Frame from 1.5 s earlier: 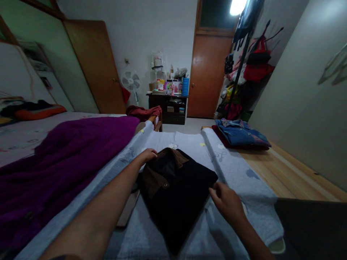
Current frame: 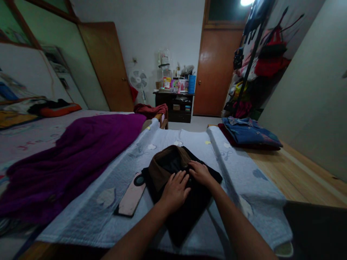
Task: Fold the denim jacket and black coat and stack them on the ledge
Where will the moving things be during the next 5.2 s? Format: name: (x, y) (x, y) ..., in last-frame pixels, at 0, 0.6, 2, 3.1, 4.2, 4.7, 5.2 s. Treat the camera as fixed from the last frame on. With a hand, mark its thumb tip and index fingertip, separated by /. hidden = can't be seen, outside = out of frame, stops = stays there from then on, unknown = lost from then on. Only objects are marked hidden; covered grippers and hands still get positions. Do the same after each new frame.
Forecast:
black coat with brown collar: (182, 188) (182, 188) (181, 186) (215, 168) (258, 119) (250, 129) (252, 130)
left hand: (190, 190)/(191, 176) (187, 194)/(189, 179) (167, 186)/(163, 179) (200, 164)/(191, 147) (242, 116)/(238, 108) (243, 123)/(234, 117) (236, 134)/(228, 129)
right hand: (190, 169)/(188, 162) (186, 167)/(185, 160) (200, 167)/(200, 162) (239, 155)/(233, 145) (278, 119)/(281, 114) (259, 121)/(260, 120) (246, 127)/(248, 125)

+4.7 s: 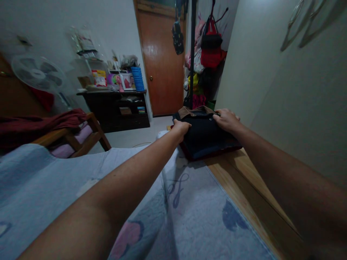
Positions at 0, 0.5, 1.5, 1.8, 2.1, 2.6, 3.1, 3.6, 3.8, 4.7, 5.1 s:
left hand: (195, 122)/(183, 116) (190, 143)/(179, 134) outside outside outside unknown
right hand: (215, 115)/(215, 113) (201, 128)/(204, 123) (130, 235)/(130, 206) outside outside outside outside outside outside outside outside

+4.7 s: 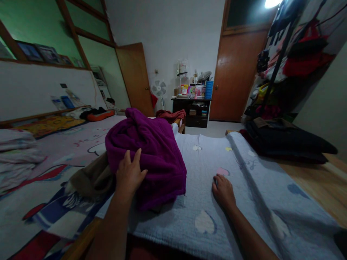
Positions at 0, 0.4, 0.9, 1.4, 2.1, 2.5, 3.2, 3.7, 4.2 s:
purple fleece garment: (147, 157) (153, 157) (168, 159) (182, 174) (183, 167) (177, 163) (190, 164) (192, 168) (196, 167)
left hand: (145, 167)/(140, 151) (150, 160)/(149, 159) (192, 179)/(194, 174) (187, 198)/(200, 173) (208, 176)/(210, 167) (196, 169)/(200, 159) (214, 183)/(218, 158) (175, 157)/(184, 148) (188, 154)/(194, 152)
right hand: (215, 183)/(214, 178) (214, 183)/(213, 179) (190, 187)/(189, 175) (211, 192)/(206, 183) (228, 184)/(221, 178) (219, 197)/(219, 186) (226, 189)/(229, 175) unknown

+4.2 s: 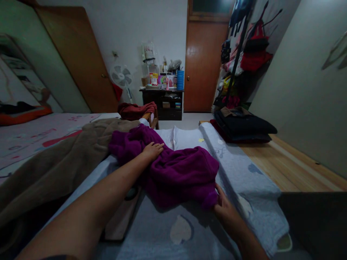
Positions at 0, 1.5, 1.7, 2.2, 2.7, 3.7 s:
purple fleece garment: (168, 166) (197, 170) (194, 180) (193, 181) (191, 182) (195, 177)
left hand: (158, 153)/(165, 150) (191, 154)/(187, 142) (188, 168)/(189, 158) (168, 161)/(166, 154) (154, 155)/(149, 151) (192, 172)/(188, 150)
right hand: (208, 201)/(209, 180) (224, 172)/(222, 163) (219, 176)/(220, 169) (219, 180)/(221, 172) (214, 182)/(222, 171) (213, 178)/(222, 163)

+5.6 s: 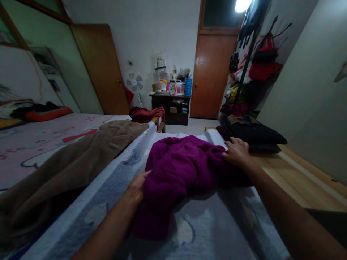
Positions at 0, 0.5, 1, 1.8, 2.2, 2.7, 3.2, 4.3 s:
purple fleece garment: (187, 172) (180, 172) (200, 180) (199, 179) (196, 175) (192, 161) (192, 166) (191, 168)
right hand: (221, 155)/(222, 147) (202, 166)/(192, 157) unknown

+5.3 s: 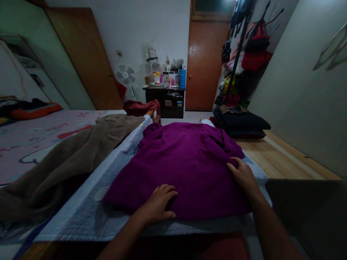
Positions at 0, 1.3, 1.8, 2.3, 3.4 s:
purple fleece garment: (184, 170) (187, 168) (184, 164) (181, 160) (187, 162)
left hand: (173, 217)/(180, 195) (157, 139)/(149, 131) unknown
right hand: (227, 163)/(227, 159) (182, 166)/(183, 159) (182, 167)/(183, 160) (178, 152)/(179, 144) (228, 130)/(226, 129)

